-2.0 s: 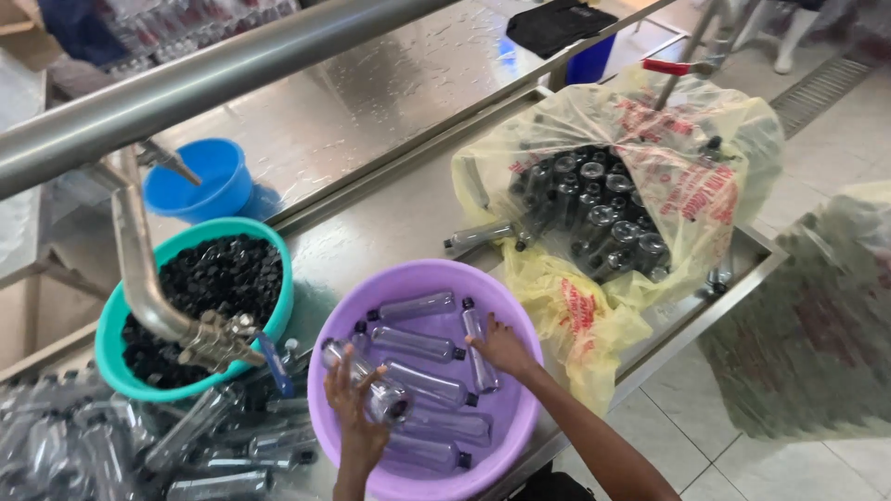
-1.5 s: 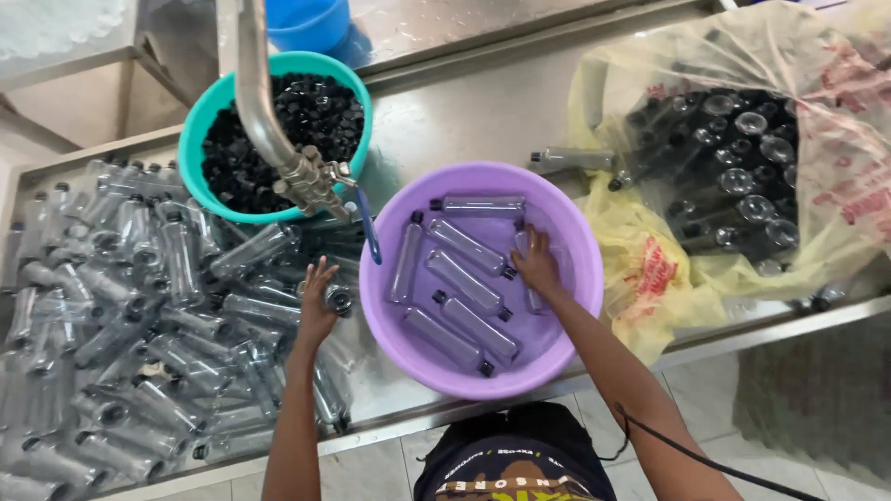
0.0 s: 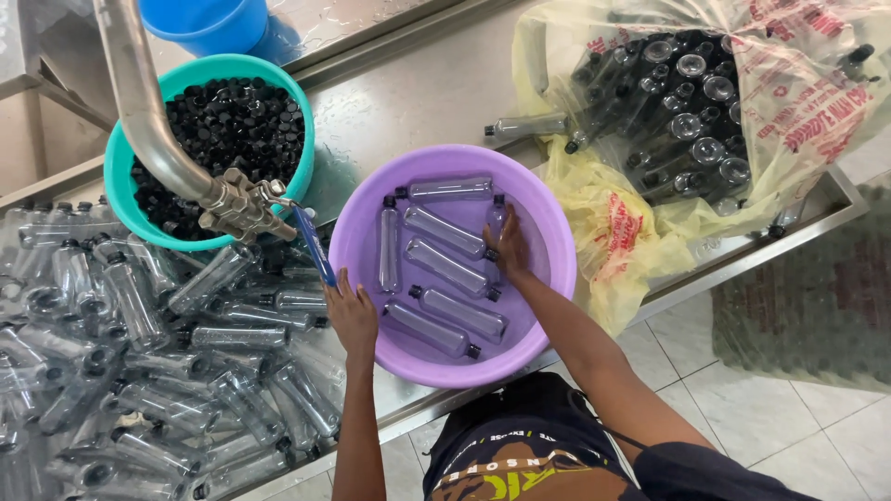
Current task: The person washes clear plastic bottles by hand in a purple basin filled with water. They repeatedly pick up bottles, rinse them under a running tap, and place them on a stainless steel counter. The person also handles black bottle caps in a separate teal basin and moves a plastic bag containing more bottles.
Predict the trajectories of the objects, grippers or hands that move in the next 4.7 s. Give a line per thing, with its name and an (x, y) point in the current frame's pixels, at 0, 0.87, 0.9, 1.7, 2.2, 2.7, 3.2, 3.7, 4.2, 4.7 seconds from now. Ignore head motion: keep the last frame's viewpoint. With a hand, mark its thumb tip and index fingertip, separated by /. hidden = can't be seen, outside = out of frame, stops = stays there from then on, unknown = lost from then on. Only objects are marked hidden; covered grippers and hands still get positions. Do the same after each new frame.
clear bottle with black cap: (497, 227) (499, 221) (500, 222) (512, 280) (495, 265) (468, 220) (477, 242) (461, 239) (466, 228) (499, 261)
left hand: (359, 289)/(345, 269) (356, 293)/(346, 270) (355, 293)/(346, 270) (362, 286)/(349, 266) (366, 289)/(348, 266) (491, 209)/(455, 194) (459, 186)/(469, 185) (415, 201)/(432, 203) (455, 221)/(460, 205) (511, 287)/(497, 258)
right hand: (483, 225)/(511, 200) (481, 223)/(506, 191) (481, 223)/(505, 190) (512, 234)/(487, 238) (494, 220)/(472, 228) (519, 232)/(515, 230) (477, 168)/(458, 175) (518, 204)/(512, 206) (495, 208)/(503, 212) (487, 238)/(504, 200)

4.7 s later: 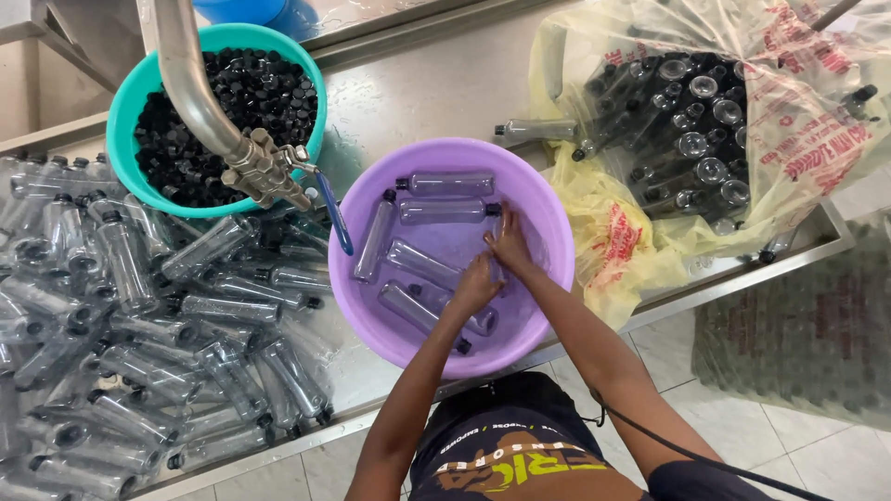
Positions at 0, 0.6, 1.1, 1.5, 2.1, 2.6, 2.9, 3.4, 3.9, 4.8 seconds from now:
clear bottle with black cap: (494, 257) (489, 271) (489, 268) (489, 266) (490, 259) (492, 260) (491, 260) (491, 258) (487, 263) (520, 279)
left hand: (504, 284)/(493, 253) (494, 286)/(493, 259) (491, 288)/(485, 262) (492, 289)/(481, 257) (490, 285)/(473, 246) (495, 284)/(473, 243) (494, 283)/(473, 244) (493, 281)/(472, 241) (498, 277)/(464, 239) (465, 270)/(465, 259)
right hand: (485, 234)/(505, 198) (492, 240)/(507, 209) (487, 242)/(515, 201) (491, 241)/(510, 207) (486, 243)/(513, 201) (486, 241)/(514, 200) (486, 241)/(511, 201) (484, 241)/(511, 201) (485, 238)/(489, 210) (525, 219)/(491, 228)

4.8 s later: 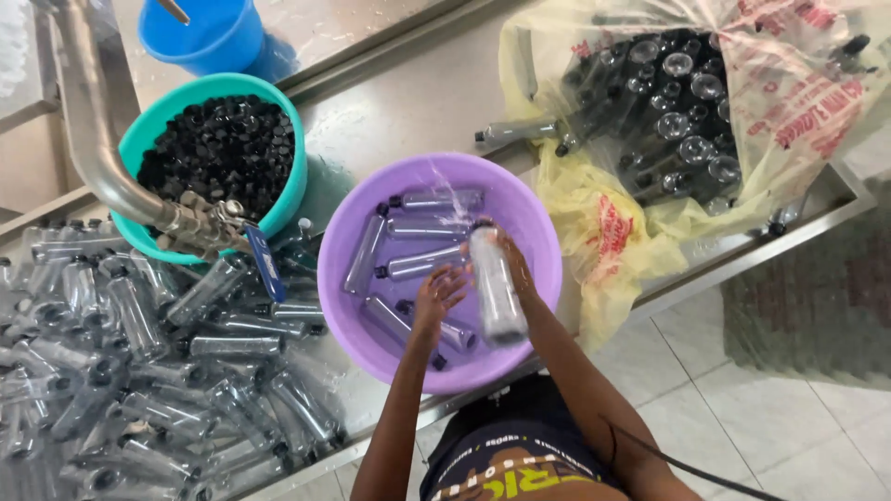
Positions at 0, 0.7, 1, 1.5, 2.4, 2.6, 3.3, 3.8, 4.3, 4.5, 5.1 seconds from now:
clear bottle with black cap: (496, 283) (463, 224) (441, 244) (454, 220) (385, 209) (306, 240) (285, 292) stops
clear bottle with black cap: (423, 263) (423, 263) (423, 263) (423, 263) (413, 287) (427, 275) (435, 262) (432, 262) stops
left hand: (447, 278)/(448, 266) (486, 236)/(472, 222) (413, 213)/(434, 212) (448, 207)/(455, 203) (383, 209)/(376, 191) (321, 238)/(295, 230) (313, 302)/(308, 271) (334, 286)/(329, 269) (332, 289)/(328, 272) stops
right hand: (493, 222)/(463, 235) (514, 222)/(505, 224) (508, 206)/(506, 205) (490, 198)/(476, 198) (440, 294)/(427, 257) (458, 282)/(455, 248) (453, 277)/(459, 247) (448, 277)/(459, 251) (442, 286)/(449, 257) stops

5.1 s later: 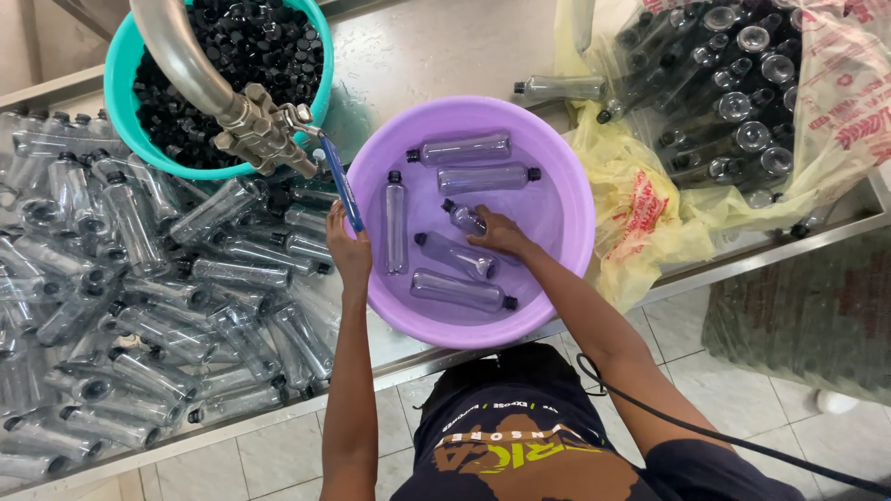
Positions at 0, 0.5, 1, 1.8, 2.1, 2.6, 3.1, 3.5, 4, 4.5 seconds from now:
clear bottle with black cap: (466, 218) (467, 216) (524, 193) (535, 258) (526, 246) (510, 243) (489, 231) (469, 196) (472, 204) (464, 206)
left hand: (355, 223)/(352, 212) (354, 225)/(353, 209) (358, 224)/(353, 206) (355, 222)/(361, 206) (357, 221)/(360, 208) (356, 214)/(355, 199) (485, 269)/(485, 215) (481, 176)/(458, 173) (464, 161)/(457, 173) (423, 176)/(436, 167)
right hand: (464, 240)/(474, 210) (464, 239)/(476, 212) (497, 199)/(566, 137) (537, 207)/(525, 199) (529, 187)/(498, 198) (513, 190)/(493, 203) (493, 178)/(480, 188) (538, 188)/(528, 195) (499, 136)/(480, 140) (515, 181)/(508, 175)

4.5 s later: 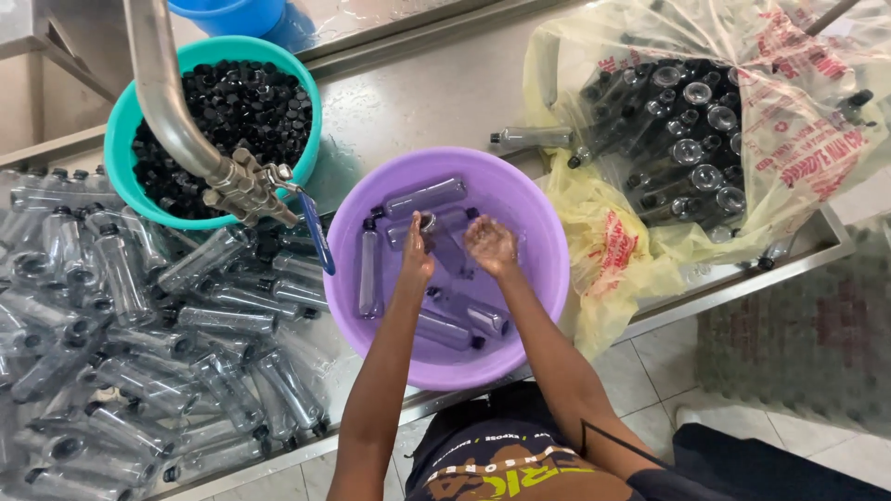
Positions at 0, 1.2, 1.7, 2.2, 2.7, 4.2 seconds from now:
clear bottle with black cap: (443, 245) (389, 216) (265, 264) hidden hidden hidden
clear bottle with black cap: (471, 310) (466, 295) (444, 264) (497, 248) (488, 287) (477, 316)
left hand: (403, 217)/(417, 209) (315, 217)/(341, 203) (240, 255)/(240, 242) (351, 258)/(332, 240) (354, 258)/(325, 235) (343, 266)/(331, 243)
right hand: (492, 220)/(485, 214) (435, 287)/(445, 267) (445, 282)/(438, 248) (486, 219)/(515, 177) (487, 239)/(473, 243) (480, 268)/(475, 257)

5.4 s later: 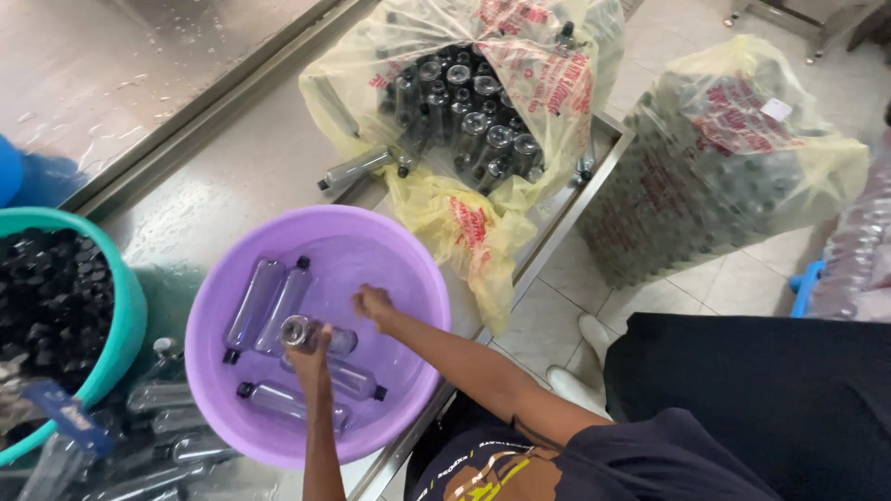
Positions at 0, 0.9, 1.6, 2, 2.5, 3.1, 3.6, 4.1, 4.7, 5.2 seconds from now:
clear bottle with black cap: (317, 335) (326, 355) (312, 323) (334, 331) (333, 346) (314, 340) (290, 350) (243, 362) (225, 430) (134, 432)
clear bottle with black cap: (341, 376) (341, 376) (341, 376) (341, 376) (341, 376) (341, 376) (341, 376) (368, 386) (347, 358) (360, 329)
left hand: (333, 327)/(304, 318) (281, 325)/(290, 326) (272, 330)/(280, 323) (323, 350)/(319, 317) (322, 323)/(352, 337) (300, 319)/(321, 312) (265, 337)/(310, 319) (218, 363)/(255, 331) (200, 423)/(219, 402) (164, 412)/(104, 448)
right hand: (356, 284)/(350, 296) (369, 285)/(365, 297) (324, 284)/(337, 296) (324, 286)/(343, 269) (358, 292)/(347, 302) (287, 316)/(283, 314) (351, 293)/(351, 288) (420, 376)/(392, 348) (386, 332)/(371, 291) (365, 304)/(378, 268)

